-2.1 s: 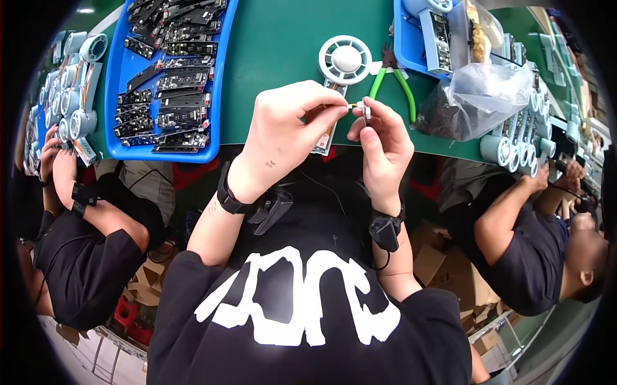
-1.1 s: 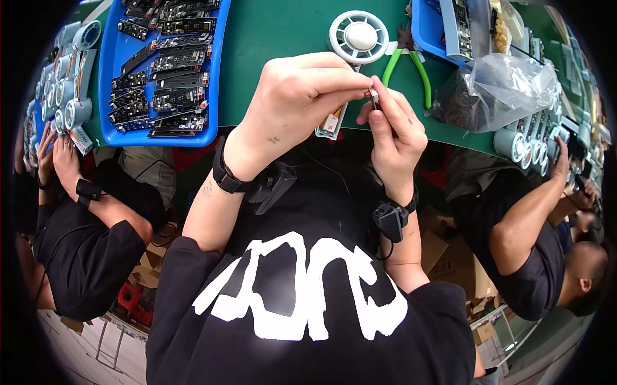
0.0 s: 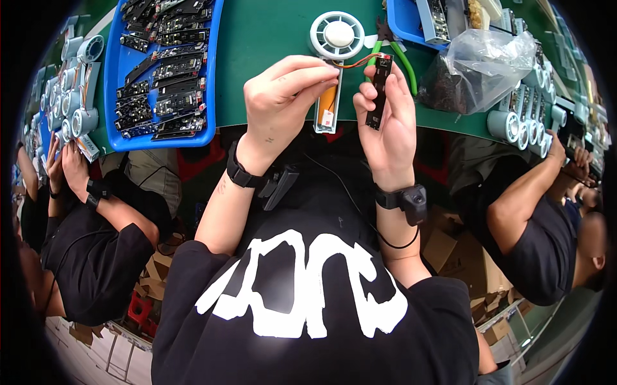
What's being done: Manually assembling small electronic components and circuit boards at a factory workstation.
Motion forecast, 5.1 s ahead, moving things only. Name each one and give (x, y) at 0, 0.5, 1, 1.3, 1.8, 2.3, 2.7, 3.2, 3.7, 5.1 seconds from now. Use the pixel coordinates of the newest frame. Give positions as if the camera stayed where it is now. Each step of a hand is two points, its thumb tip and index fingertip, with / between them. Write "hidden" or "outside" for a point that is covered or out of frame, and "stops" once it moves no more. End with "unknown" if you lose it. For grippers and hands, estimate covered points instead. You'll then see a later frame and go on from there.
narrow black circuit board: (378, 89) (369, 93) (367, 91) (367, 89) (366, 87) (361, 92) (356, 91) (352, 93) (356, 90) (366, 100)
left hand: (333, 78)/(335, 66) (346, 80)/(348, 74) (350, 83)/(348, 80) (350, 83)/(347, 79) (351, 82)/(349, 77) (347, 90)/(347, 80) (340, 95)/(342, 82) (339, 97)/(338, 85) (339, 98)/(337, 85) (325, 85)/(321, 71)
right hand: (394, 76)/(381, 57) (361, 103)/(373, 74) (362, 103)/(368, 76) (364, 103)/(370, 76) (362, 100)/(369, 73) (365, 102)/(359, 76) (361, 100)/(350, 78) (360, 101)/(346, 83) (361, 98)/(344, 84) (365, 81)/(347, 73)

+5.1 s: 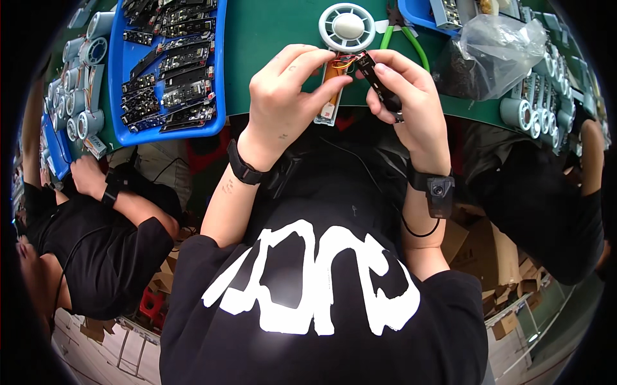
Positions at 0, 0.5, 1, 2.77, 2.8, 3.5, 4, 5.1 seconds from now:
light blue handheld fan housing: (340, 55) (336, 52) (311, 48) (338, 46) (338, 45) hidden outside hidden
narrow black circuit board: (379, 85) (366, 90) (326, 68) (355, 71) (356, 69) outside outside hidden
left hand: (336, 69)/(332, 55) (328, 58)/(325, 52) (299, 64)/(309, 51) (322, 86)/(337, 62) (322, 85)/(337, 62) (311, 84)/(316, 82) (308, 87)/(312, 87) (305, 105)/(309, 105)
right hand: (377, 65)/(359, 57) (368, 68)/(353, 59) (335, 82)/(338, 71) (347, 67)/(360, 54) (347, 67)/(361, 53) unknown

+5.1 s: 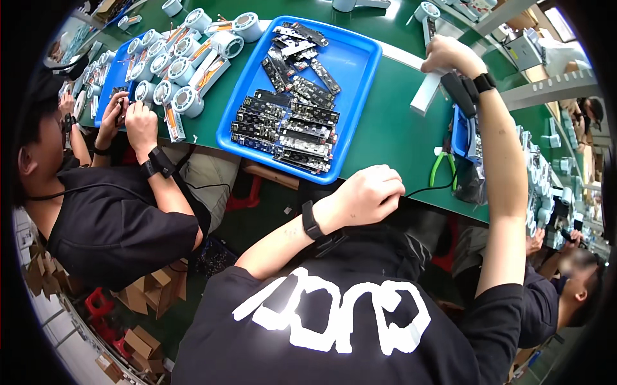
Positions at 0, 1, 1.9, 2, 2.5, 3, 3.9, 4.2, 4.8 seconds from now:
light blue handheld fan housing: (429, 85) (418, 134) stops
narrow black circuit board: hidden (338, 69) (378, 140) (376, 137) (377, 139) (373, 138) (367, 135) (384, 136) (391, 138)
left hand: (393, 188)/(396, 189) (342, 88)/(343, 59) (394, 141)/(392, 139) (390, 140)/(391, 140) (388, 140)/(392, 141) (391, 142)/(390, 141) (389, 140)/(388, 135) (389, 140)/(388, 126) (394, 142)/(396, 128)
right hand: (427, 71)/(433, 62) (421, 105)/(432, 101) (396, 164)/(404, 151) (395, 159)/(400, 148) (390, 156)/(395, 147) (394, 154)/(398, 150) (408, 156)/(411, 151) (406, 145)/(408, 137) (400, 139)/(403, 135)

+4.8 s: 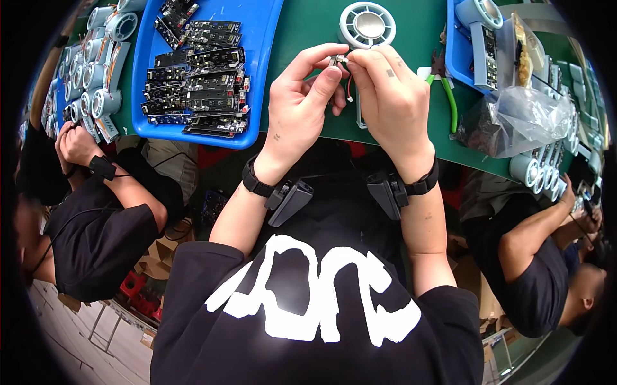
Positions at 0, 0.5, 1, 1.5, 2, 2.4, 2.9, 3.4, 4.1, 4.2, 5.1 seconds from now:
narrow black circuit board: (335, 63) (337, 65) (342, 67) (349, 67) (353, 66) (356, 61) (363, 61) (380, 121) (406, 114) (404, 114) (396, 118)
left hand: (338, 68)/(345, 46) (340, 71)/(347, 55) (340, 72)/(350, 56) (347, 73)/(358, 56) (353, 70)/(363, 54) (355, 68)/(365, 54) (360, 72)/(369, 55) (353, 127)/(383, 97) (380, 92)/(387, 83) stops
right hand: (353, 62)/(355, 56) (350, 65)/(355, 61) (350, 63)/(355, 58) (354, 65)/(360, 63) (366, 65)/(366, 59) (363, 60)/(362, 54) (364, 63)/(361, 56) (369, 116)/(389, 82) (402, 115)/(400, 74) (400, 115)/(400, 74) (392, 117)/(394, 81)

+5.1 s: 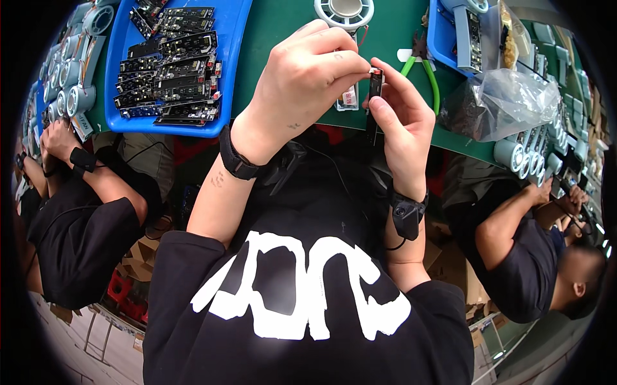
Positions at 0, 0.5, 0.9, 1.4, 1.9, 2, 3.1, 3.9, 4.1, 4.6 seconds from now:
narrow black circuit board: (375, 100) (379, 88) (380, 85) (374, 79) (366, 68) (381, 72) (371, 67) (376, 68) stops
left hand: (363, 73)/(366, 63) (361, 73)/(365, 65) (365, 74)/(366, 67) (363, 74)/(363, 61) (357, 72)/(353, 49) (351, 75)/(341, 53) (349, 58)/(347, 50) (361, 58)/(361, 54) stops
right hand: (370, 99)/(372, 62) (372, 99)/(376, 58) (373, 94)/(377, 57) (378, 90)/(373, 59) (373, 80)/(365, 47) (373, 71)/(366, 35) (364, 80)/(370, 52) (367, 82)/(375, 54) (371, 84)/(379, 55) (376, 81)/(382, 53)

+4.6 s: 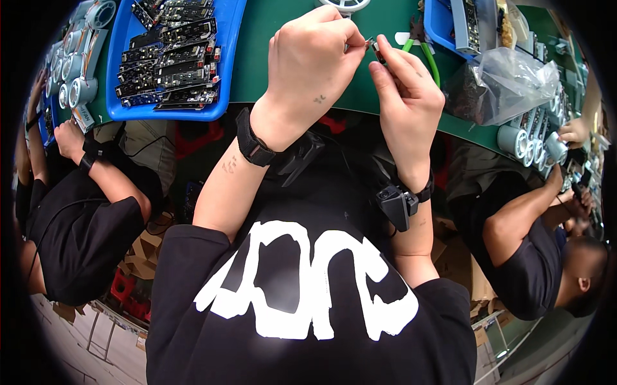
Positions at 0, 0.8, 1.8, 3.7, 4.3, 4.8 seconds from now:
light blue handheld fan housing: (343, 6) (343, 6) (343, 6) (343, 6) (343, 20) (345, 18)
narrow black circuit board: (378, 53) (373, 52) (388, 48) (369, 26) (362, 28) (360, 26)
left hand: (358, 45)/(357, 35) (369, 44)/(363, 38) (339, 28)/(337, 19) (346, 30)/(350, 16) (332, 45)/(341, 29) (339, 57)/(344, 30)
right hand: (375, 64)/(380, 35) (378, 62)/(365, 39) (381, 29)/(368, 16) (370, 37)/(364, 16) (356, 34)/(361, 17) (357, 35)/(360, 19)

